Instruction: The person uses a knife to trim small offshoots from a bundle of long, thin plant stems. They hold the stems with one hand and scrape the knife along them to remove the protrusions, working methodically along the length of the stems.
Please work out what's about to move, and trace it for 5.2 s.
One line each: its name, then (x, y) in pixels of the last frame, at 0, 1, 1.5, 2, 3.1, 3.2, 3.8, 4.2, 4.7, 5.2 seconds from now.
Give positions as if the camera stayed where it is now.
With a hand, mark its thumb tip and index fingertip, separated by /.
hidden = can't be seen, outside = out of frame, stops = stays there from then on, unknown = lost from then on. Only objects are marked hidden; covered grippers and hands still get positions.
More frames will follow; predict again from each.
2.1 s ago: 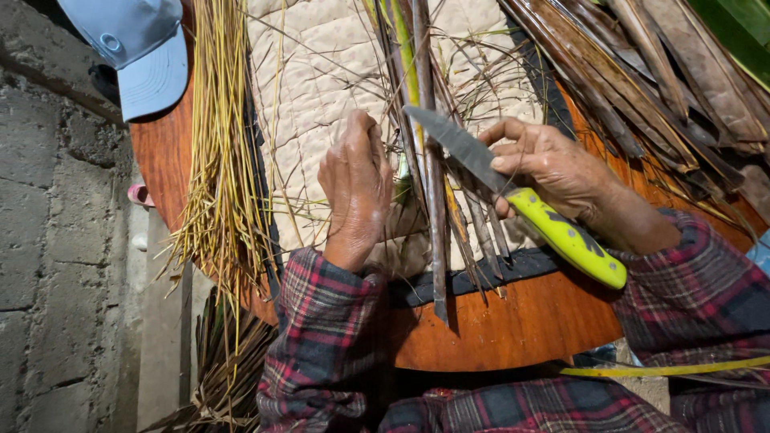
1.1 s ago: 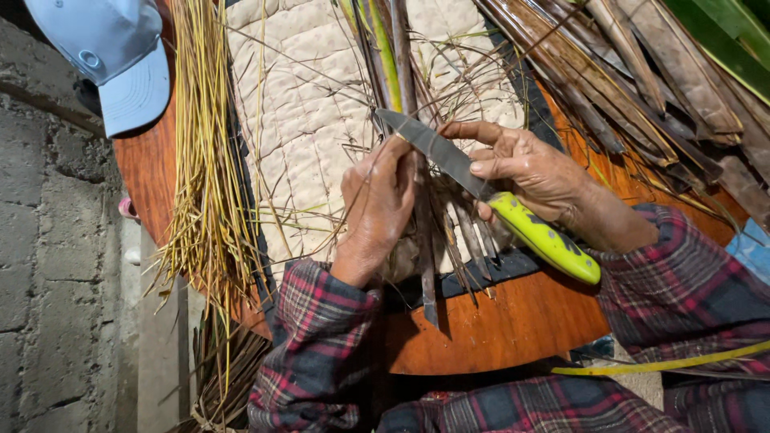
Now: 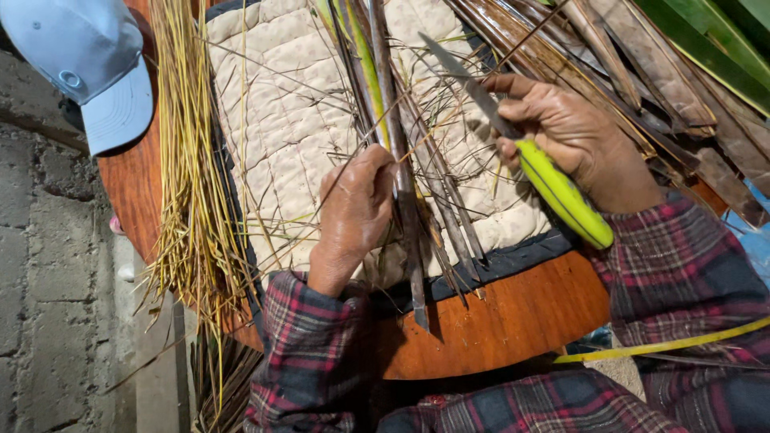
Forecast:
knife with yellow-green handle: (517, 140) (468, 203) (467, 206) (472, 192) (466, 203) (466, 203) (476, 192) (492, 171) (517, 136) (471, 197)
long thin plant stem: (398, 160) (399, 155) (410, 170) (412, 169) (392, 159) (391, 159) (403, 159) (405, 164) (402, 163) (411, 165)
left hand: (387, 169)/(388, 181) (403, 170)/(403, 166) (396, 177)/(407, 168) (411, 168)/(406, 184) (406, 168)/(407, 173) (403, 167)/(405, 174) (407, 166)/(400, 183) (402, 171)/(400, 184) (393, 172)/(395, 177) (410, 171)/(413, 171)
right hand: (498, 113)/(484, 88) (444, 175)/(424, 152) (441, 185)/(425, 153) (448, 163)/(445, 150) (441, 180)/(422, 151) (442, 179)/(423, 150) (452, 170)/(434, 145) (471, 141)/(454, 123) (503, 105)/(496, 82) (451, 162)/(433, 145)

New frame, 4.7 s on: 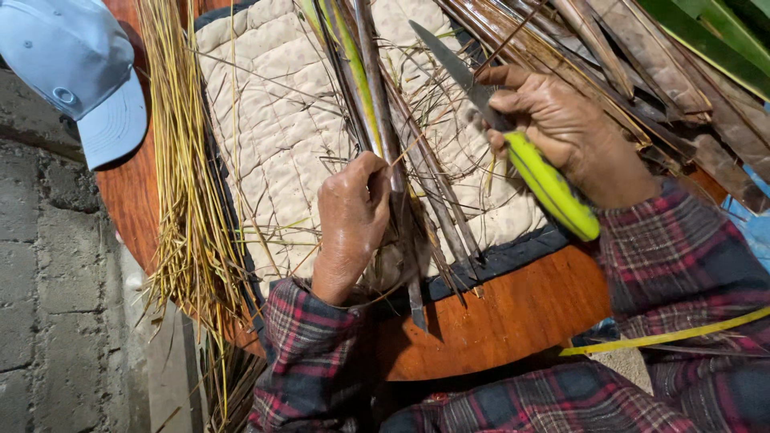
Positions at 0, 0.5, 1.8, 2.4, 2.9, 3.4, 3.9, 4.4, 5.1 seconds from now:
knife with yellow-green handle: (507, 132) (463, 197) (498, 146) (517, 118) (536, 100) (558, 78) (519, 136) (461, 203) (488, 161)
left hand: (382, 175)/(384, 179) (399, 172)/(403, 172) (395, 177)/(397, 183) (394, 178)/(395, 186) (394, 176)/(394, 184) (387, 179)/(386, 184) (384, 168)/(387, 168) (399, 170)/(394, 174) (399, 165)/(397, 179)
right hand: (491, 101)/(483, 78) (441, 162)/(422, 145) (476, 116)/(465, 97) (504, 87)/(493, 67) (522, 66)/(513, 44) (551, 45)/(549, 20) (496, 104)/(477, 77) (434, 176)/(416, 147) (469, 129)/(459, 112)

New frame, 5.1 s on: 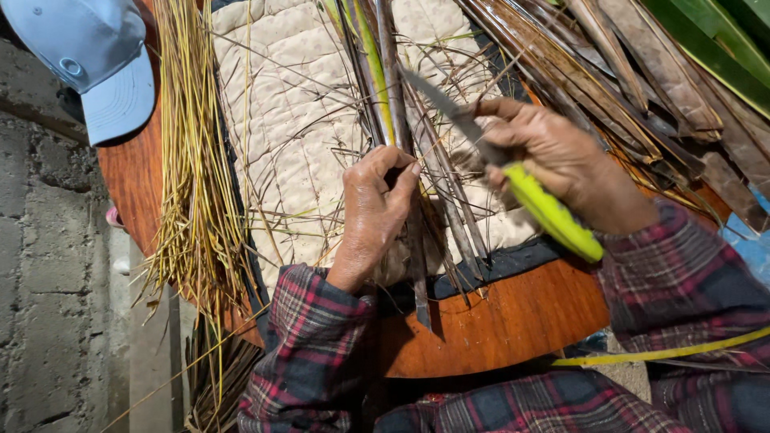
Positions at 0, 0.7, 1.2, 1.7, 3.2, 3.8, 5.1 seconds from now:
knife with yellow-green handle: (503, 165) (567, 100) (494, 180) (484, 189) (476, 198) (513, 151) (503, 168)
left hand: (415, 163)/(412, 176) (400, 161)/(397, 173) (411, 162)/(418, 172) (414, 170)/(415, 174) (422, 177)/(423, 176) (412, 175)/(408, 188) (413, 171)/(404, 184)
right hand: (487, 132)/(477, 114) (557, 70)/(555, 44) (477, 146)/(454, 120) (467, 158)/(450, 139) (455, 169)/(438, 148) (497, 119)/(491, 107) (479, 141)/(465, 113)

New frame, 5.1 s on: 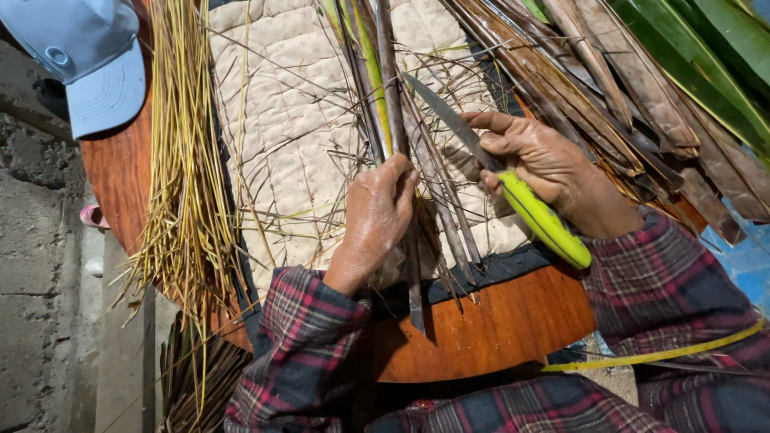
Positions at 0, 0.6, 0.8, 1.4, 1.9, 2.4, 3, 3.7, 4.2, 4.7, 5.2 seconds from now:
knife with yellow-green handle: (500, 173) (491, 180) (488, 185) (502, 169) (534, 135) (563, 113) (579, 104) (487, 200) (513, 162) (538, 132) (531, 138)
long thin plant stem: (411, 167) (412, 163) (412, 165) (413, 163) (412, 165) (406, 164) (374, 152) (401, 158) (399, 161) (395, 164) (405, 164)
left hand: (412, 173)/(403, 186) (409, 174)/(408, 184) (413, 172)/(407, 184) (408, 182)/(407, 185) (408, 182)/(407, 184) (402, 173)/(401, 182) (373, 160)/(376, 168) (402, 166)/(406, 165) (394, 172)/(396, 169) (392, 174)/(389, 177) (403, 171)/(401, 179)
right hand: (478, 147)/(465, 119) (470, 154)/(459, 132) (468, 160)/(455, 136) (484, 141)/(471, 118) (521, 109)/(514, 87) (554, 85)/(550, 61) (575, 68)/(563, 50) (463, 179)/(428, 134) (499, 129)/(476, 85) (529, 99)/(516, 57) (518, 105)/(511, 55)

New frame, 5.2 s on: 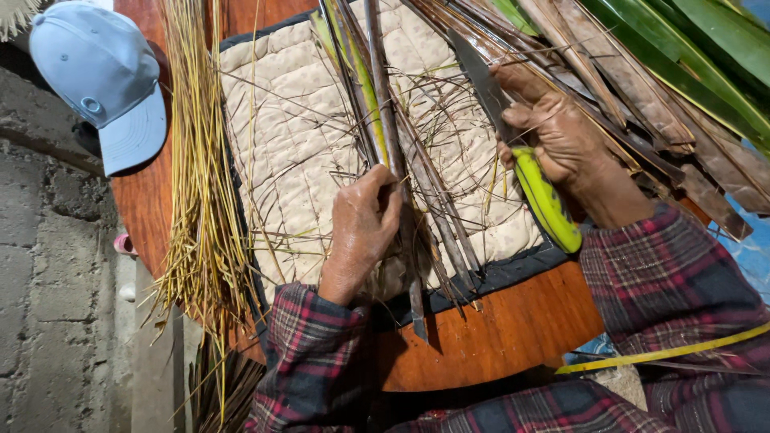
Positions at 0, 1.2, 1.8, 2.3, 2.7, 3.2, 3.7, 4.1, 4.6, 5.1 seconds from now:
knife with yellow-green handle: (516, 147) (517, 129) (511, 160) (482, 165) (561, 129) (479, 200) (489, 188) (476, 211) (540, 116) (479, 191)
long thin plant stem: (397, 180) (420, 191) (400, 176) (391, 170) (380, 168) (390, 170) (396, 168) (400, 168) (387, 168) (393, 169)
left hand: (395, 186)/(393, 194) (407, 214)/(414, 214) (400, 189)/(403, 182) (391, 181)/(394, 176) (382, 179)/(385, 175) (384, 176)/(388, 172) (390, 176)/(395, 174) (396, 181)/(398, 177) (385, 174)/(382, 186) (390, 180)/(394, 178)
right hand: (500, 117)/(490, 72) (506, 98)/(502, 65) (477, 164)/(482, 94) (463, 154)/(455, 101) (537, 91)/(545, 44) (456, 199)/(426, 154) (464, 176)/(429, 136) (449, 202)/(410, 165) (535, 80)/(520, 44) (454, 169)/(430, 137)

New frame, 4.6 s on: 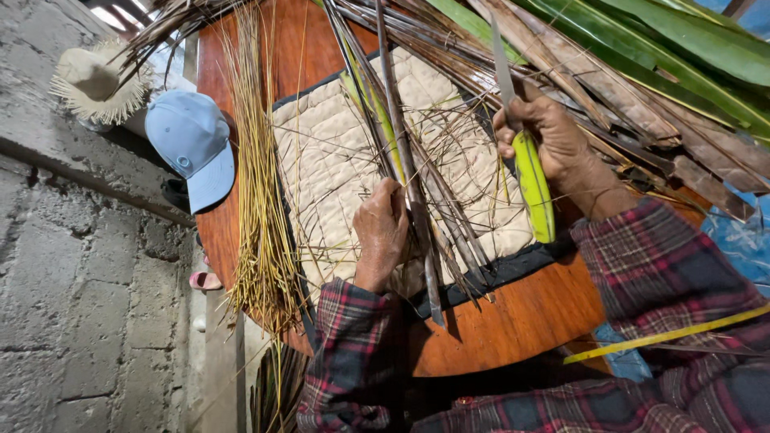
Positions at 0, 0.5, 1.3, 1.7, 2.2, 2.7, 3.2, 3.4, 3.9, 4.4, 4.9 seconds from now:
knife with yellow-green handle: (520, 133) (474, 199) (492, 171) (511, 146) (507, 148) (496, 166) (495, 167) (495, 171) (492, 177) stops
long thin plant stem: (399, 188) (404, 188) (403, 187) (397, 188) (387, 186) (383, 185) (375, 174) (388, 168) (417, 162) (413, 159) (407, 167)
left hand: (399, 192)/(396, 202) (404, 197)/(406, 195) (401, 196)/(403, 194) (398, 195)/(399, 194) (391, 193)/(390, 192) (383, 193)/(385, 193) (368, 182)/(377, 186) (383, 177)/(392, 179) (413, 166)/(416, 160) (415, 164)/(416, 166) (417, 172)/(410, 177)
right hand: (508, 106)/(495, 81) (450, 182)/(431, 160) (473, 149)/(456, 128) (497, 115)/(487, 109) (493, 121)/(482, 124) (477, 135)/(473, 139) (478, 139)/(467, 147) (477, 142)/(467, 150) (469, 154)/(458, 156) (467, 156)/(460, 157) (471, 150)/(459, 160)

